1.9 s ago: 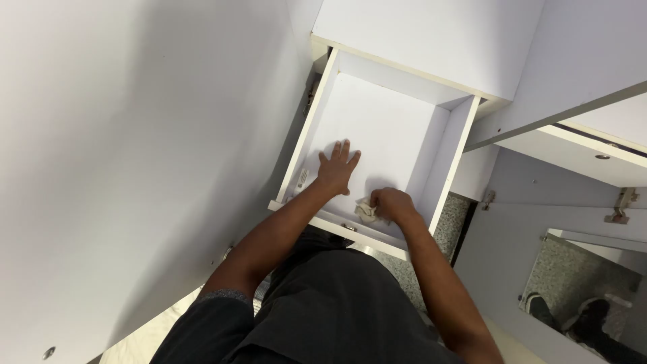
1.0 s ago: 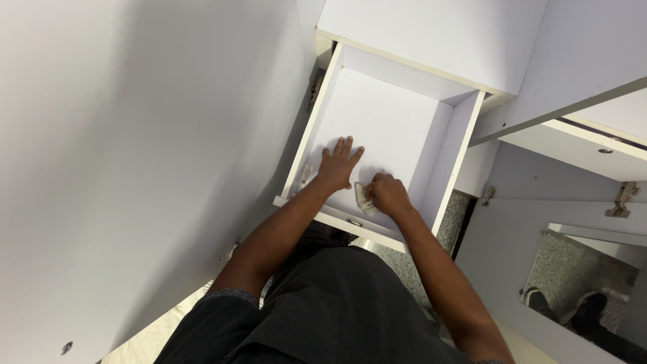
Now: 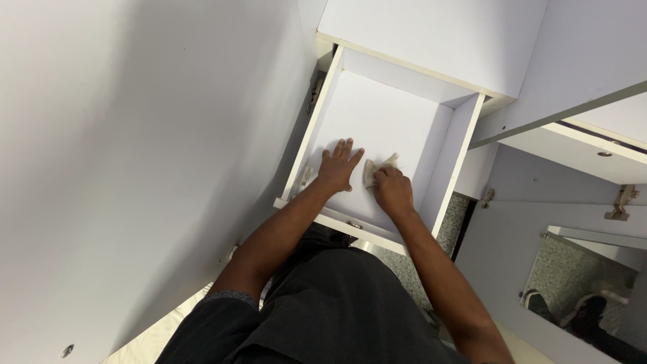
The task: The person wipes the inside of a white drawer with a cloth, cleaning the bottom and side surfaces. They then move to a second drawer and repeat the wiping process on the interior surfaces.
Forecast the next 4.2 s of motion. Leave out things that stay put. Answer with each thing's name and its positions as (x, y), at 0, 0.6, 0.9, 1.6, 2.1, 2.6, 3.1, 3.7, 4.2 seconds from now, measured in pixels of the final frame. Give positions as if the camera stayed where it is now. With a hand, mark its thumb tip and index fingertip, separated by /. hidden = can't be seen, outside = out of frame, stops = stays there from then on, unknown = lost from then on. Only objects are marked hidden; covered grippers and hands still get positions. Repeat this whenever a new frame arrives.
small beige cloth: (378, 170) (375, 163) (381, 159) (386, 157) (385, 155) (384, 149) (384, 143) (387, 143) (392, 135)
left hand: (349, 191)/(363, 150) (349, 192)/(363, 151) (348, 192)/(362, 150) (349, 191)/(361, 149) (354, 187)/(361, 149) (355, 181)/(360, 140) (355, 182)/(360, 140) (358, 175)/(359, 143) (357, 176)/(361, 137)
right hand: (377, 188)/(376, 175) (375, 188)/(368, 175) (375, 188)/(373, 171) (378, 187)/(377, 168) (376, 190)/(375, 165) (375, 183)/(374, 157) (375, 176)/(372, 154) (380, 173)/(377, 154) (379, 164)/(382, 143)

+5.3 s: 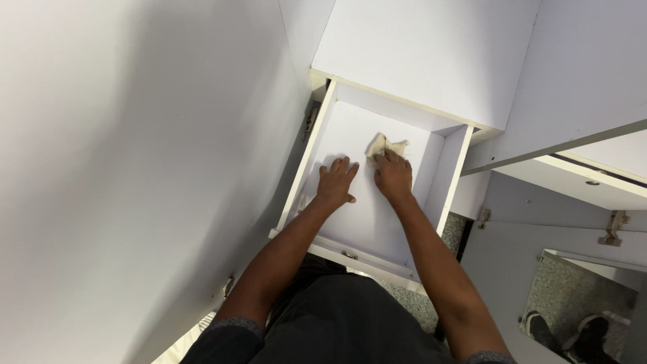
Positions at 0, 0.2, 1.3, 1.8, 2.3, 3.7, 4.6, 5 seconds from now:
small beige cloth: (385, 148) (381, 144) (377, 123) (361, 119) (371, 117) (344, 120) stops
left hand: (353, 203)/(356, 164) (353, 202)/(356, 164) (351, 194)/(346, 152) (351, 193)/(347, 152) (363, 154)/(369, 127) (352, 148)/(346, 132) stops
right hand: (379, 172)/(378, 156) (377, 170)/(375, 153) (367, 148)/(370, 132) (357, 148)/(355, 127) (364, 164)/(382, 131) stops

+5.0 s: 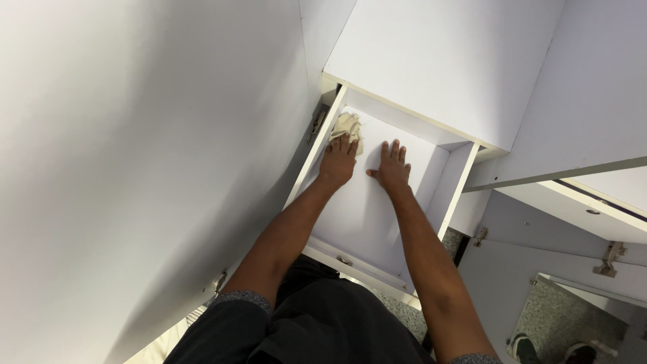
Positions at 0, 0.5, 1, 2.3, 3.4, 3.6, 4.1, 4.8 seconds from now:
small beige cloth: (347, 131) (358, 139) (350, 144) (354, 163) (352, 177) (340, 170) (342, 167) (349, 165)
left hand: (355, 160)/(354, 140) (370, 174)/(366, 152) (350, 182)/(352, 154) (334, 209)/(336, 179) (330, 207)/(334, 184) (324, 212)/(332, 186) (322, 220)/(332, 187) (323, 213)/(332, 187)
right hand: (366, 173)/(387, 142) (366, 174)/(387, 142) (367, 169)/(381, 138) (349, 176)/(348, 164) (353, 193)/(353, 185) (346, 186)/(340, 178) (343, 189)/(336, 175) (348, 188)/(339, 172)

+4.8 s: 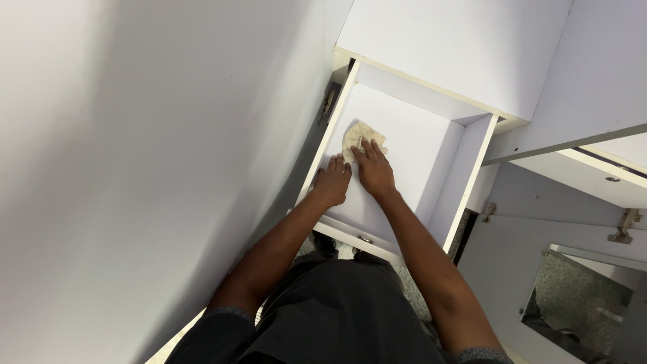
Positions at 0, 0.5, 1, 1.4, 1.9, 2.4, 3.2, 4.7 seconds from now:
small beige cloth: (363, 140) (361, 139) (358, 139) (362, 140) (362, 141) (356, 142) (353, 155) (344, 166)
left hand: (338, 190)/(346, 163) (338, 189)/(346, 164) (338, 189)/(346, 165) (338, 188)/(345, 165) (338, 191)/(346, 165) (340, 180)/(344, 170) (342, 186)/(356, 164) (322, 183)/(326, 164)
right hand: (363, 162)/(353, 147) (356, 159)/(353, 149) (352, 162)/(348, 144) (355, 161)/(351, 143) (357, 162)/(351, 144) (350, 164)/(343, 147) (371, 180)/(382, 155) (344, 182)/(337, 167)

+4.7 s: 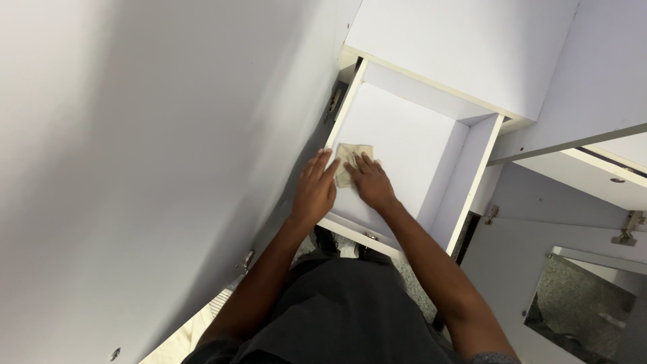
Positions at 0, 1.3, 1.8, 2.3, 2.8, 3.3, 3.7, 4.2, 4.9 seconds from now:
small beige cloth: (353, 163) (356, 168) (354, 168) (355, 168) (348, 172) (342, 177) (341, 186) (336, 204) (346, 214)
left hand: (332, 179)/(337, 159) (321, 186)/(326, 159) (321, 185)/(325, 158) (322, 185)/(325, 158) (322, 185)/(325, 158) (322, 185)/(325, 157) (323, 186)/(325, 158) (317, 189)/(325, 159) (318, 188)/(326, 159)
right hand: (353, 179)/(346, 164) (352, 185)/(350, 166) (350, 186)/(348, 165) (350, 184)/(355, 165) (344, 191)/(342, 170) (343, 194)/(342, 176) (345, 191)/(350, 183) (339, 213)/(334, 205) (349, 215)/(346, 212)

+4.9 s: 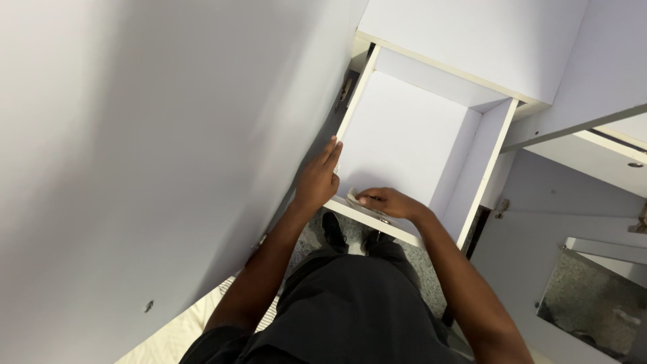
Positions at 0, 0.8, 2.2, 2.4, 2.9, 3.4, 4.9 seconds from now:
small beige cloth: (358, 199) (464, 237) (471, 236) (468, 238) (469, 233) (477, 233) (474, 213)
left hand: (331, 173)/(339, 143) (413, 221)/(417, 195) (457, 247)/(456, 215) (456, 244)/(465, 212) (458, 246)/(468, 207) (460, 248)/(459, 202) (463, 244)/(465, 204)
right hand: (361, 200)/(358, 198) (465, 242)/(463, 230) (476, 240)/(476, 227) (469, 247)/(469, 233) (469, 234)/(471, 224) (477, 238)/(475, 225) (477, 221)/(478, 208)

